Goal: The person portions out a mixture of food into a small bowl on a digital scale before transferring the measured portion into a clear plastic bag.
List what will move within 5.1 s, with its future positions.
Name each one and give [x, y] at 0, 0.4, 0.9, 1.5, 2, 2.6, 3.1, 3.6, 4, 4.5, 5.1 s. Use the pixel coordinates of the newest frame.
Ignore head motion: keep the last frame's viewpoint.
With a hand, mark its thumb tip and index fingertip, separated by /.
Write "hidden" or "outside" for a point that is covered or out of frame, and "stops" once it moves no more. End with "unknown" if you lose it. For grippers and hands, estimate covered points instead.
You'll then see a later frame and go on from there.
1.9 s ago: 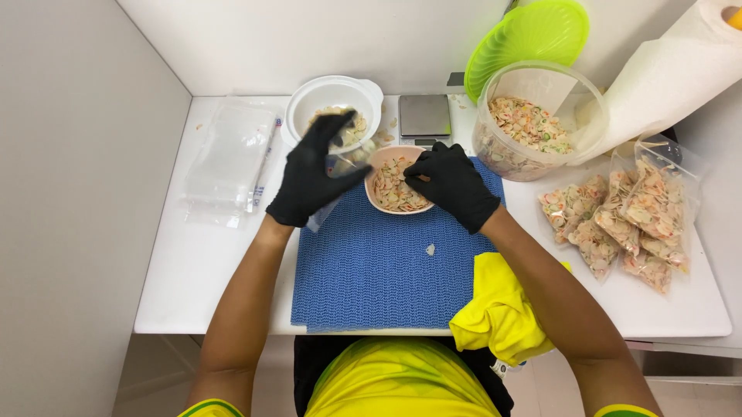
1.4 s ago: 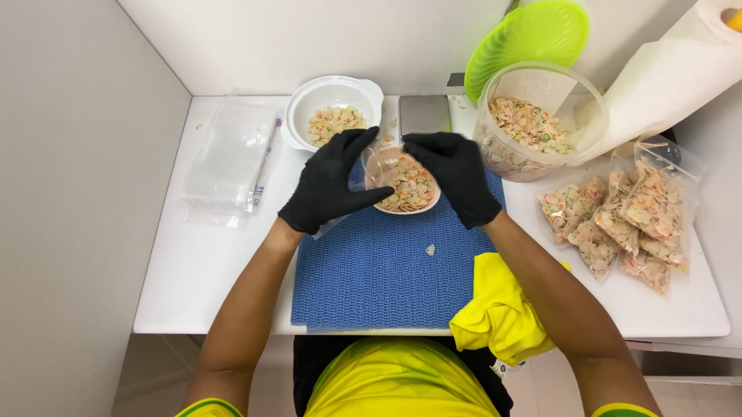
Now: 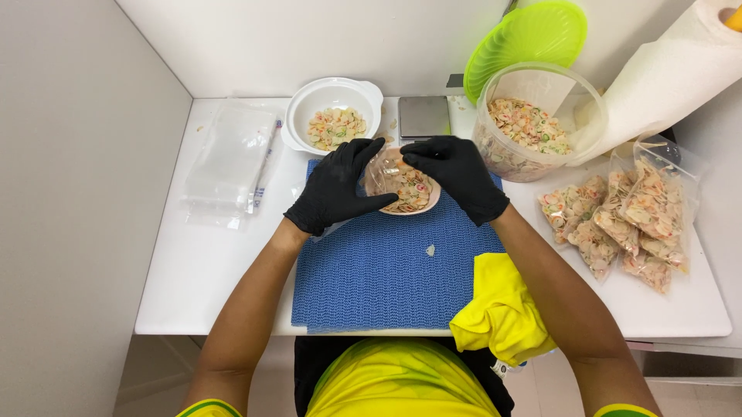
clear plastic bag partly filled with food: [369, 181] [345, 176] [365, 182] [365, 180] [360, 180] [325, 168] [364, 179] [360, 178] [363, 179] [340, 176] [361, 180]
left hand: [394, 197]/[382, 137] [379, 176]/[360, 113] [396, 199]/[382, 138] [395, 197]/[382, 137] [390, 192]/[378, 133] [330, 155]/[327, 102] [394, 195]/[380, 133] [390, 189]/[375, 130] [391, 192]/[377, 131] [370, 180]/[347, 112] [388, 192]/[376, 134]
right hand: [403, 161]/[405, 151] [407, 185]/[409, 180] [408, 153]/[410, 142] [403, 155]/[402, 148] [404, 181]/[404, 178] [405, 187]/[404, 180] [407, 153]/[404, 148] [407, 180]/[408, 173] [401, 183]/[401, 167] [404, 162]/[410, 152] [398, 190]/[399, 185]

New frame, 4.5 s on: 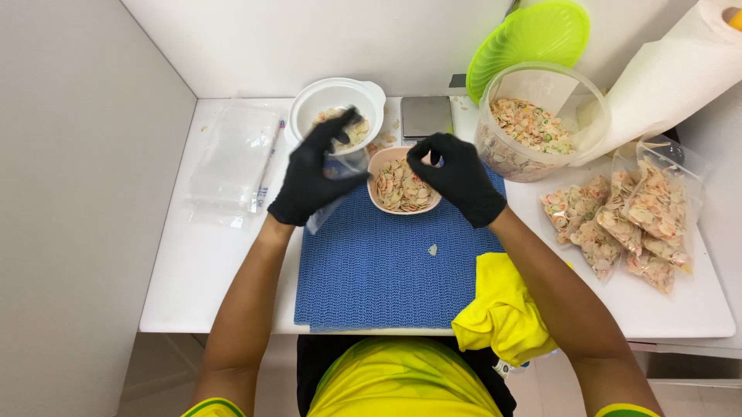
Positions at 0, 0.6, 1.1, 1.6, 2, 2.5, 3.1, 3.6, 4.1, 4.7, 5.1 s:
clear plastic bag partly filled with food: [342, 175] [363, 180] [362, 179] [369, 180] [361, 176] [370, 181] [367, 178] [360, 175] [370, 182] [366, 179] [350, 174]
left hand: [372, 180]/[349, 111] [390, 191]/[378, 134] [392, 188]/[378, 133] [395, 192]/[383, 139] [391, 188]/[379, 131] [398, 195]/[387, 139] [396, 192]/[384, 135] [388, 187]/[375, 132] [398, 196]/[386, 139] [394, 193]/[383, 136] [383, 179]/[366, 123]
right hand: [405, 161]/[412, 152] [400, 189]/[401, 185] [400, 190]/[398, 174] [407, 164]/[409, 157] [401, 190]/[408, 179] [411, 178]/[419, 170] [402, 189]/[403, 184] [402, 188]/[403, 171] [409, 160]/[413, 152] [407, 166]/[410, 161] [410, 189]/[412, 184]

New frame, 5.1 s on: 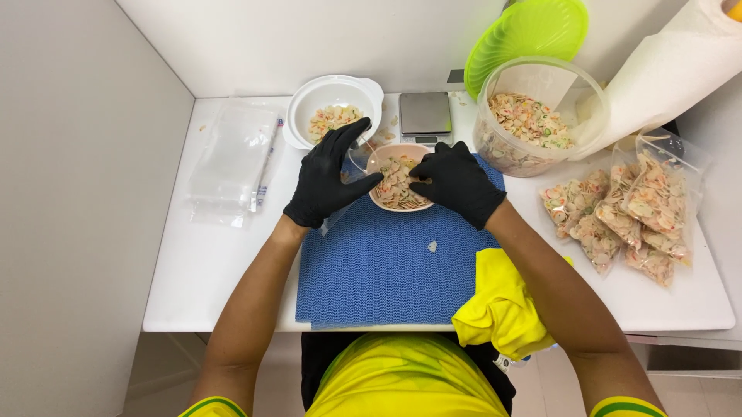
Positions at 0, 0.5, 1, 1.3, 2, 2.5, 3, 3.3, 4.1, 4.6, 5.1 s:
clear plastic bag partly filled with food: [351, 171] [363, 175] [371, 178] [351, 170] [356, 171] [370, 178] [342, 171] [328, 160] [367, 174] stops
left hand: [384, 176]/[366, 121] [394, 189]/[379, 129] [399, 194]/[387, 134] [382, 176]/[365, 118] [387, 179]/[371, 124] [400, 194]/[387, 135] [372, 163]/[350, 110] [342, 156]/[332, 101] [394, 189]/[380, 135] stops
right hand: [411, 185]/[412, 180] [409, 155]/[409, 146] [406, 159]/[412, 154] [405, 180]/[412, 163] [409, 182]/[410, 166] [403, 164]/[401, 160] [402, 187]/[402, 164] [378, 198]/[377, 170] [402, 158]/[400, 153] [403, 184]/[403, 177] [411, 170]/[412, 159]

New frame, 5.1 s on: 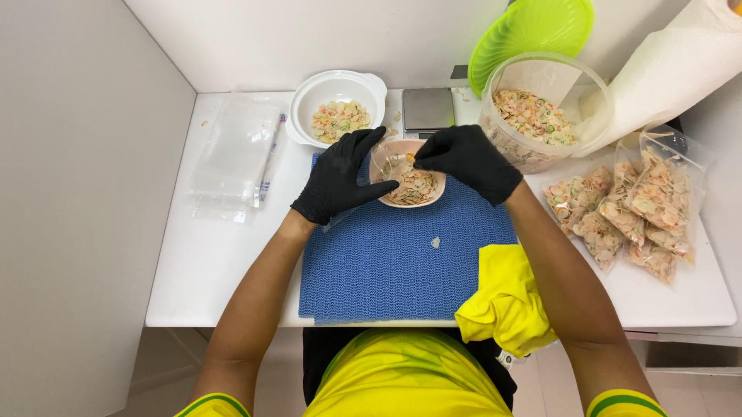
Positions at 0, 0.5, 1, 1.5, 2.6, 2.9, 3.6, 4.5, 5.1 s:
right hand: [414, 167]/[415, 156] [397, 182]/[399, 167] [412, 138]/[414, 133] [399, 179]/[401, 176] [401, 184]/[401, 175] [405, 199]/[403, 188] [410, 172]/[408, 168] [414, 165]/[413, 159] [397, 187]/[395, 168]

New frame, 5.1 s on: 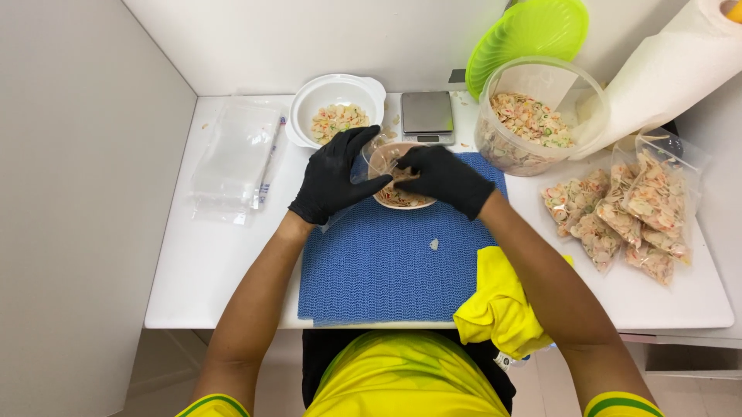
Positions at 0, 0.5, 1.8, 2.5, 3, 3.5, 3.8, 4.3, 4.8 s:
clear plastic bag partly filled with food: [362, 169] [367, 173] [362, 170] [364, 171] [329, 169] [371, 174] [364, 169] [368, 173] [369, 174]
left hand: [390, 180]/[378, 128] [395, 185]/[382, 133] [390, 178]/[378, 128] [392, 183]/[381, 130] [330, 112]/[331, 86] [399, 188]/[388, 134] [392, 181]/[379, 127] [396, 184]/[383, 132] [396, 186]/[385, 132]
right hand: [396, 188]/[394, 170] [409, 146]/[408, 140] [401, 176]/[400, 175] [401, 148]/[394, 144] [397, 178]/[393, 173] [420, 166]/[418, 153] [419, 152]/[412, 140] [407, 165]/[404, 160] [406, 147]/[405, 130]

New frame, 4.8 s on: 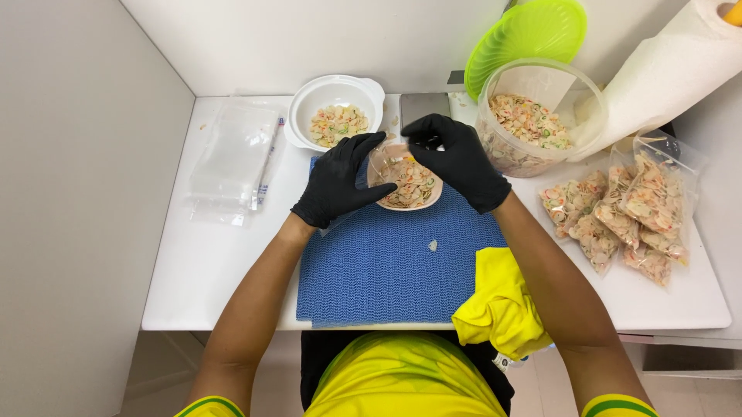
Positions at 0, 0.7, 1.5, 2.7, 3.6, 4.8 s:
right hand: [405, 148]/[404, 131] [406, 158]/[406, 149] [408, 163]/[408, 157] [403, 188]/[401, 183] [406, 186]/[405, 178] [409, 147]/[406, 141]

